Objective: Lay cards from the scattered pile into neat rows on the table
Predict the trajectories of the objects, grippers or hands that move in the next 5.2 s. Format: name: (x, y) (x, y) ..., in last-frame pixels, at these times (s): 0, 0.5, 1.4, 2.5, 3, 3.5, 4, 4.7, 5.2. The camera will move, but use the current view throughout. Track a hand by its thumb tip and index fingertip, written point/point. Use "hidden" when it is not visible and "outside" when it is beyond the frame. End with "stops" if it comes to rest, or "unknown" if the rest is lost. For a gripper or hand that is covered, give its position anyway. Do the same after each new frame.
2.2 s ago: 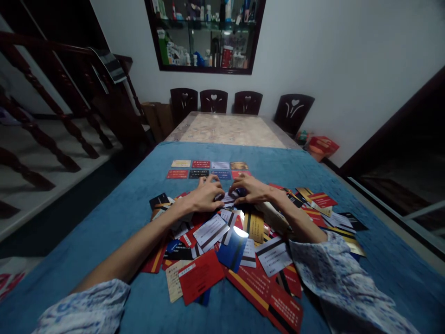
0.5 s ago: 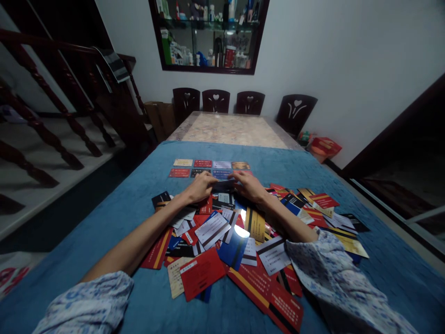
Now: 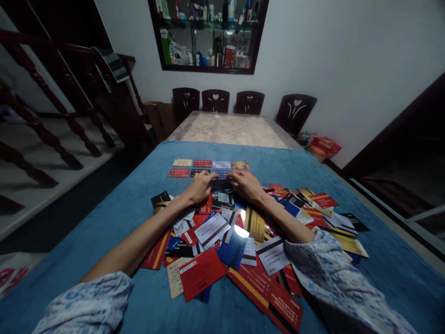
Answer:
pale lavender card: (222, 184) (221, 183) (221, 180) (223, 170) (221, 163) stops
left hand: (209, 185)/(220, 179) (208, 184)/(216, 179) (213, 188)/(216, 174) (215, 180)/(218, 172) (214, 168)/(216, 164) stops
right hand: (233, 183)/(226, 176) (231, 186)/(223, 176) (227, 188)/(224, 173) (232, 180)/(229, 169) (229, 169)/(228, 163) (230, 168)/(228, 163) (230, 168)/(225, 162) (230, 168)/(226, 165) (230, 168)/(226, 166)

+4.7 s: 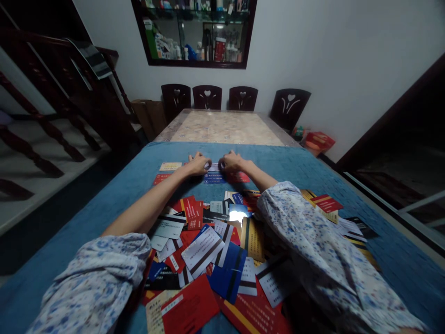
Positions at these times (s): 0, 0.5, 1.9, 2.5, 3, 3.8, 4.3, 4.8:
black card with cream back: hidden hidden (271, 223) (271, 223) (271, 223) (269, 213) (271, 213) (273, 209)
left hand: (205, 171)/(210, 169) (205, 171)/(210, 170) (230, 186)/(236, 183) (258, 208)/(265, 207) (250, 214)/(267, 222) (261, 216)/(266, 212) (264, 215)/(267, 217) (261, 210)/(268, 214)
right hand: (223, 170)/(219, 167) (224, 171)/(220, 169) (258, 185)/(251, 178) (281, 210)/(271, 206) (278, 222)/(270, 217) (279, 226)/(273, 214) (283, 223)/(276, 218) (287, 216)/(280, 214)

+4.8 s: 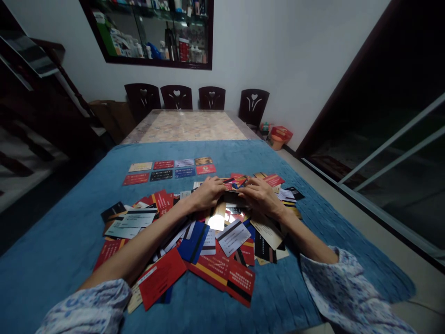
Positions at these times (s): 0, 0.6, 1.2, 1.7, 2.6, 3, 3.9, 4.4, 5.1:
black card with cream back: (232, 191) (231, 189) (230, 189) (231, 189) (230, 190) (228, 186) (225, 164) (222, 158) (221, 158)
left hand: (222, 194)/(229, 196) (221, 191)/(226, 193) (218, 192)/(231, 182) (218, 195)/(229, 181) (219, 197)/(228, 181) (218, 194)/(224, 180) (218, 171)/(219, 164) (214, 164)/(216, 158) (213, 163)/(213, 162)
right hand: (239, 194)/(236, 194) (242, 191)/(235, 188) (242, 191)/(232, 181) (239, 196)/(233, 179) (238, 197)/(233, 181) (237, 193)/(232, 178) (232, 170)/(227, 160) (227, 162)/(222, 155) (225, 162)/(221, 157)

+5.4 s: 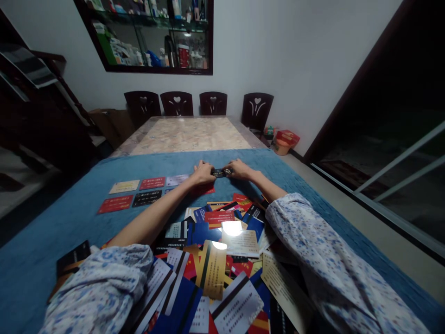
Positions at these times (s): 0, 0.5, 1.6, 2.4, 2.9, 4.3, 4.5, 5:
black card with cream back: (241, 243) (241, 243) (241, 243) (241, 243) (241, 243) (241, 234) (241, 234) (243, 229)
left hand: (214, 178)/(214, 176) (213, 179)/(214, 177) (222, 197)/(228, 189) (230, 221)/(238, 214) (237, 231)/(245, 228) (235, 243)/(236, 232) (235, 242)/(236, 233) (232, 234)/(237, 235)
right hand: (227, 176)/(223, 171) (227, 177)/(222, 171) (240, 189)/(233, 185) (253, 216)/(244, 210) (257, 227)/(244, 221) (249, 245)/(243, 233) (250, 244)/(245, 235) (254, 236)/(249, 234)

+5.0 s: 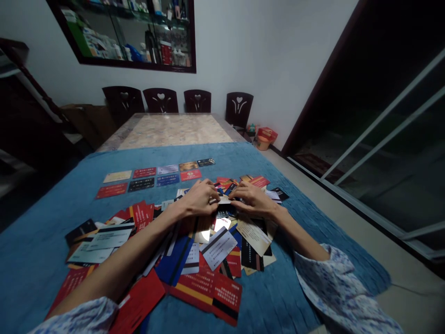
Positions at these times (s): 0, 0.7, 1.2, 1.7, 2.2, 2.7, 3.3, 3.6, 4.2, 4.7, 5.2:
black card with cream back: (224, 200) (222, 192) (221, 192) (223, 192) (222, 191) (220, 182) (213, 170) (211, 166) (209, 162) stops
left hand: (215, 204)/(220, 205) (211, 193)/(222, 191) (210, 197)/(219, 186) (214, 201)/(220, 185) (214, 200)/(215, 187) (213, 191)/(213, 180) (207, 179)/(208, 170) (206, 174)/(206, 167) (204, 168)/(203, 164) (202, 168)/(201, 164) (201, 168)/(199, 167)
right hand: (231, 202)/(228, 203) (234, 192)/(225, 186) (234, 195)/(224, 182) (230, 197)/(224, 181) (228, 197)/(224, 182) (228, 188)/(222, 174) (224, 176)/(215, 164) (222, 171)/(215, 162) (218, 166)/(212, 158) (216, 166)/(211, 161) (216, 165)/(210, 163)

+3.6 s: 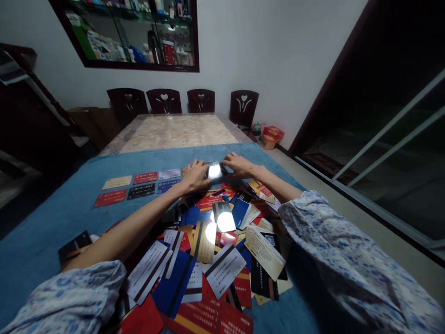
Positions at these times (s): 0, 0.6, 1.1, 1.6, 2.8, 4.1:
left hand: (210, 180)/(210, 171) (208, 172)/(207, 167) (206, 172)/(205, 168) (205, 172)/(203, 170) (204, 172)/(208, 168) (223, 202)/(231, 195)
right hand: (228, 176)/(219, 166) (223, 170)/(217, 161) (220, 169)/(215, 164) (220, 169)/(215, 166) (220, 168)/(213, 159) (240, 195)/(233, 193)

